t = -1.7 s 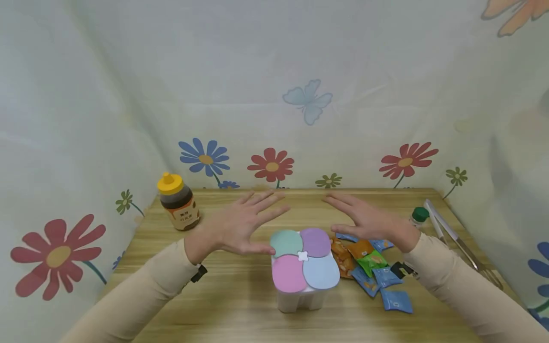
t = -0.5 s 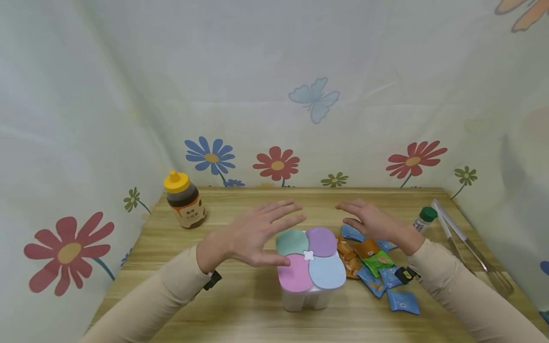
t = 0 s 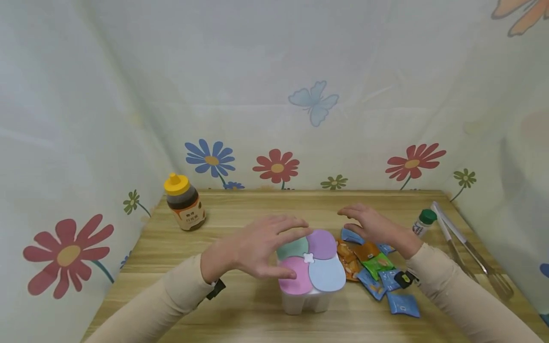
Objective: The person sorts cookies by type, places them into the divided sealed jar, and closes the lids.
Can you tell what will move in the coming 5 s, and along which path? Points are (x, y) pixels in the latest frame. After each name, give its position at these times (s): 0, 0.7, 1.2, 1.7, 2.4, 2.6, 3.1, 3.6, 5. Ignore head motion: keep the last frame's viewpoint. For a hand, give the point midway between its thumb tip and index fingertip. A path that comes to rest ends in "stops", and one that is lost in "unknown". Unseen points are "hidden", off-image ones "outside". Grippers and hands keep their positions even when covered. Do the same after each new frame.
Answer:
light blue jar lid flap: (327, 274) (327, 274) (327, 274) (327, 274) (327, 274) (327, 274) (329, 275) (331, 273) (321, 257)
left hand: (298, 251) (305, 263) (309, 274) (316, 282) (317, 286) (318, 286) (315, 283) (315, 280) (305, 271)
right hand: (334, 220) (337, 222) (338, 223) (340, 224) (342, 228) (343, 229) (341, 230) (342, 230) (345, 225)

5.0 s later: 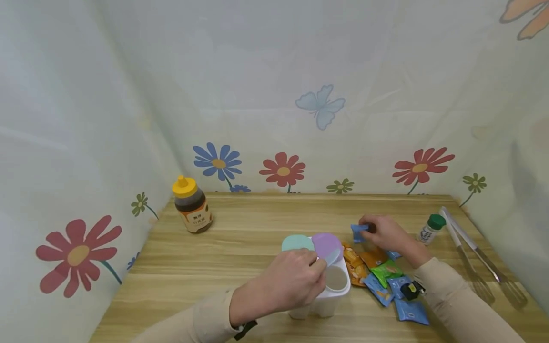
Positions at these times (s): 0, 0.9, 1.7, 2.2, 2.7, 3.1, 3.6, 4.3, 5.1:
blue cookie packet: (360, 232) (360, 230) (362, 232) (363, 236) (361, 240) (359, 242) (352, 253) (344, 263) (335, 274)
right hand: (352, 229) (352, 226) (356, 230) (357, 233) (358, 239) (358, 240) (354, 246) (347, 255) (337, 268)

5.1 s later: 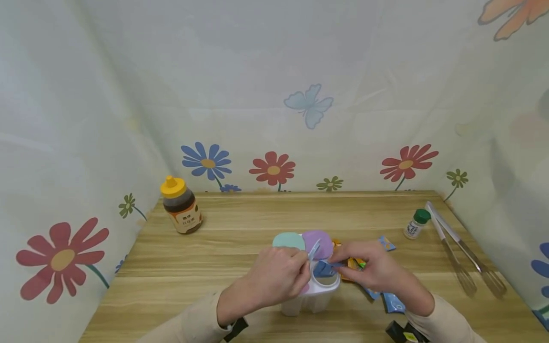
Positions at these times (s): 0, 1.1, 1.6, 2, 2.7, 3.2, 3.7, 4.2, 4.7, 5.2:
right hand: (327, 264) (330, 270) (331, 265) (335, 260) (348, 245) (353, 239) (363, 234) (368, 231) (372, 233) (378, 236)

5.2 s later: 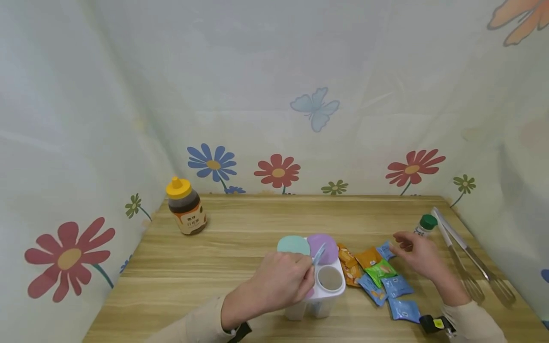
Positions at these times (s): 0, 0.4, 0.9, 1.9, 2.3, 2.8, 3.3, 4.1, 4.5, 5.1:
blue cookie packet: (386, 251) (386, 251) (386, 251) (386, 250) (386, 249) (386, 251) (389, 249) (383, 243) (380, 240) (376, 242)
right hand: (383, 240) (384, 242) (383, 244) (382, 249) (383, 250) (384, 249) (387, 247) (380, 240) (375, 237) (372, 236)

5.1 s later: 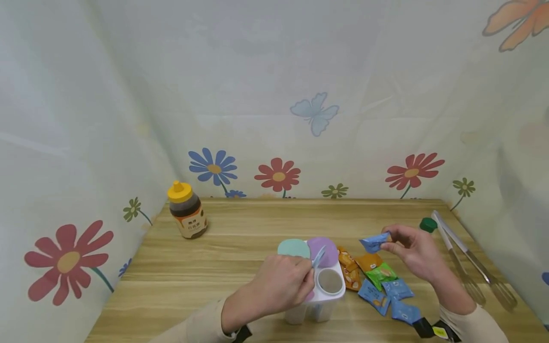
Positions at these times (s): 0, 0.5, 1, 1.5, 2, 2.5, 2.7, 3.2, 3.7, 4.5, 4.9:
blue cookie packet: (374, 243) (369, 246) (360, 250) (349, 257) (340, 265) (335, 272) (334, 275) (330, 277) (332, 286) hidden hidden
right hand: (372, 239) (368, 241) (360, 244) (350, 252) (342, 259) (337, 267) (334, 271) (328, 274) (332, 278) (336, 275) (342, 267)

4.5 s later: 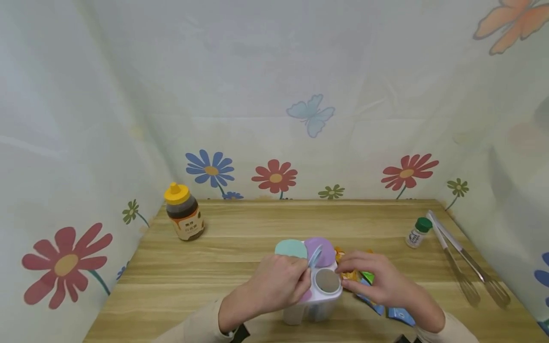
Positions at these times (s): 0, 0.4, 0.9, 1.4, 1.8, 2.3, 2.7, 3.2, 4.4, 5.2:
right hand: (333, 275) (339, 267) (345, 263) (350, 268) (352, 276) (354, 278) (355, 281) (354, 286) (357, 294) (356, 288)

